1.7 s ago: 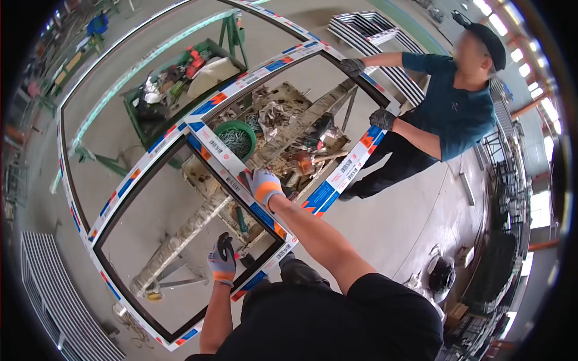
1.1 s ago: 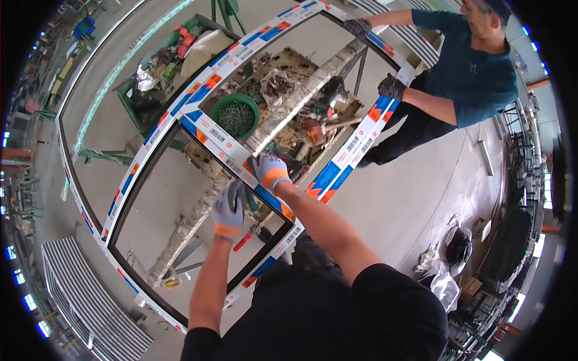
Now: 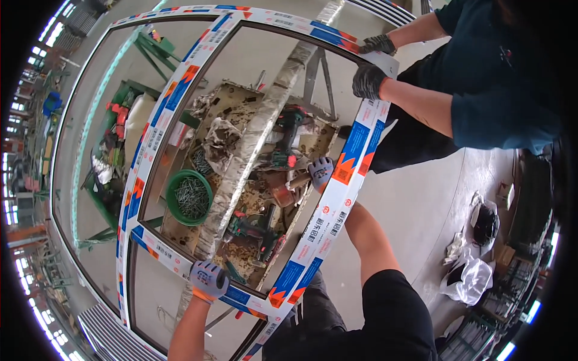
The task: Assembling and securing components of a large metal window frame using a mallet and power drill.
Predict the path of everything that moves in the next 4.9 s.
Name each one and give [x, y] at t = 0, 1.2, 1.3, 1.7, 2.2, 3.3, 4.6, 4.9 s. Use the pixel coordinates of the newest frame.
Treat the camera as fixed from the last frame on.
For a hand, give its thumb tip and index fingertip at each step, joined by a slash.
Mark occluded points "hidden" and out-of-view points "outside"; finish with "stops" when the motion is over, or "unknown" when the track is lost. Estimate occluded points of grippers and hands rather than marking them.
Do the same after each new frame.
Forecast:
orange mallet with wooden handle: [289, 191] [314, 278] [342, 306] [303, 272] [310, 270] [111, 186] [173, 195] [174, 189]
left hand: [226, 274]/[219, 277] [241, 259]/[232, 247] [238, 255]/[231, 248] [244, 253]/[235, 247] [247, 256]/[238, 252] [245, 258]/[240, 259] [256, 251]/[255, 249] [257, 247]/[256, 245]
right hand: [313, 171]/[313, 165] [305, 340]/[303, 338] outside/[295, 357] [305, 318]/[314, 314] [311, 314]/[319, 311] [127, 254]/[130, 243] [183, 234]/[191, 224] [185, 226]/[195, 215]

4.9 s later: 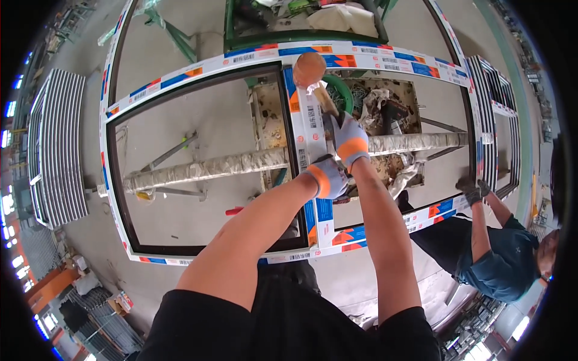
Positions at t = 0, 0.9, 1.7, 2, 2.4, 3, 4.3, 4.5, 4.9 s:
orange mallet with wooden handle: [313, 78] [306, 78] [306, 99] [359, 98] [352, 156] [394, 272] [334, 246] [334, 246] [341, 244]
left hand: [338, 185]/[334, 182] [332, 184]/[324, 179] [336, 183]/[332, 182] [324, 182]/[322, 178] [332, 177]/[327, 169] [333, 178]/[324, 167] [335, 177]/[324, 166] [332, 184]/[326, 172] [329, 180]/[325, 169]
right hand: [328, 118]/[338, 120] [328, 125]/[338, 123] [328, 139]/[339, 137] [348, 145]/[351, 141] [352, 203]/[353, 202] [353, 287]/[346, 289] [326, 274]/[330, 276] [325, 272]/[327, 274] [333, 273]/[338, 275]

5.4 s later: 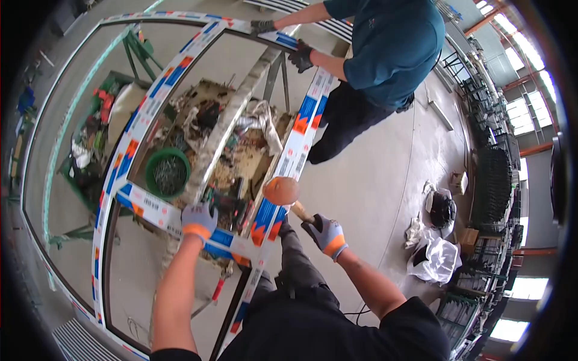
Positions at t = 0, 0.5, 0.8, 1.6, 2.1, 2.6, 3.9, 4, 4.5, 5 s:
orange mallet with wooden handle: [286, 195] [314, 112] [314, 104] [216, 22] [230, 83] [319, 103] [338, 31] [345, 37] [330, 55] [326, 88]
left hand: [214, 210]/[207, 207] [207, 226]/[200, 220] [210, 225]/[203, 224] [217, 235]/[207, 234] [211, 230]/[204, 230] [204, 229]/[198, 223] stops
right hand: [306, 224]/[314, 224] [329, 136]/[335, 139] [328, 129]/[335, 133] [223, 31]/[228, 37] [254, 100]/[261, 108] [333, 132]/[339, 137] [343, 62]/[345, 68] [339, 68]/[342, 75] [337, 71]/[341, 78] [339, 107]/[345, 110]

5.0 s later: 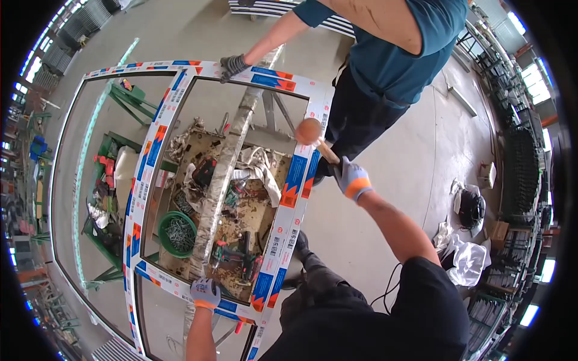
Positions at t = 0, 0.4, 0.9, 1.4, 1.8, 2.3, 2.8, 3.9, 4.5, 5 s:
orange mallet with wooden handle: [314, 137] [303, 184] [286, 283] [257, 247] [243, 232] [238, 230] stops
left hand: [217, 288]/[211, 282] [221, 282]/[211, 272] [227, 274]/[219, 277] [226, 276]/[218, 270] [227, 281]/[220, 280] [226, 281]/[220, 278] [226, 282]/[224, 282] [223, 278]/[203, 268] [218, 280]/[208, 274] [218, 281]/[212, 276]
right hand: [333, 159]/[342, 159] [326, 212]/[333, 210] [315, 287]/[314, 279] [291, 246]/[294, 235] [253, 210]/[250, 209] [188, 211]/[185, 206] [189, 201]/[188, 195] [203, 266]/[206, 266] [207, 273]/[206, 274] [243, 252]/[244, 242]

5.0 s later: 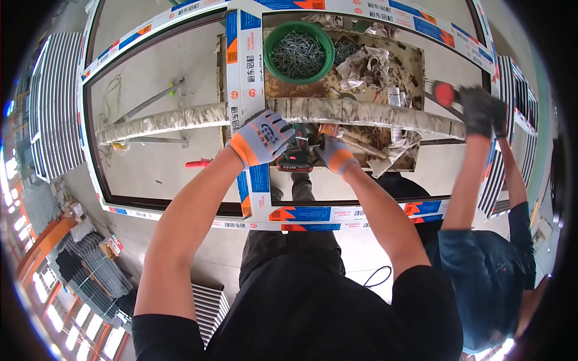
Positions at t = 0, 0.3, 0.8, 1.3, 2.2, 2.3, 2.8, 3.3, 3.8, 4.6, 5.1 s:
green and black cordless drill: [297, 149] [297, 150] [312, 154] [331, 256] [217, 266] [230, 260] [237, 263] [245, 260] [223, 290] [264, 280] [292, 201]
small metal screws: [300, 138] [302, 140] hidden hidden hidden hidden hidden [195, 230] [192, 205] [232, 196] [293, 93]
left hand: [283, 145]/[286, 132] [286, 146]/[288, 135] [291, 142]/[296, 129] [286, 141]/[289, 130] [212, 249]/[220, 242] [210, 241]/[217, 237] [192, 238]/[204, 236] [186, 224]/[197, 224] [181, 200]/[191, 200] [224, 189]/[236, 192] outside
right hand: [314, 147]/[323, 141] [301, 136]/[303, 134] [314, 132]/[311, 132] [344, 223]/[343, 220] [234, 247]/[231, 240] [247, 237]/[252, 230] [269, 224]/[272, 212] [254, 238]/[258, 229] [236, 268]/[232, 262] [261, 260]/[262, 256] [306, 174]/[299, 168]

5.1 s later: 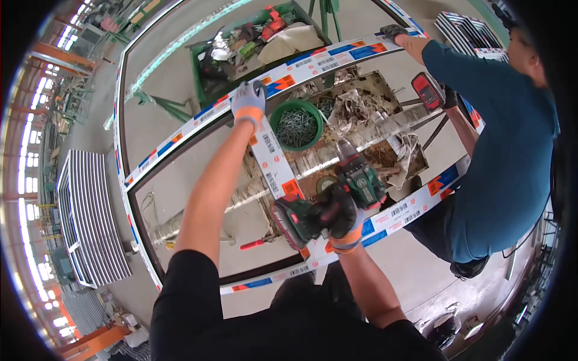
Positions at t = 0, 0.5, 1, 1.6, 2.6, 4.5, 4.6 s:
green and black cordless drill: [334, 199] [315, 143] [309, 135] [306, 133] [308, 130] [332, 148] [336, 155]
small metal screws: [310, 146] [319, 94] [312, 89] [311, 88] hidden hidden hidden
left hand: [260, 86]/[253, 84] [270, 74]/[264, 73] [262, 81]/[259, 74] [259, 84]/[256, 76] [261, 84]/[261, 74] [272, 70]/[265, 67] [274, 70]/[267, 66]
right hand: [340, 190]/[334, 189] [323, 134]/[318, 136] [313, 127]/[310, 128] [314, 125]/[309, 124] [312, 124]/[308, 125] [334, 135]/[330, 133] [341, 144]/[336, 140]

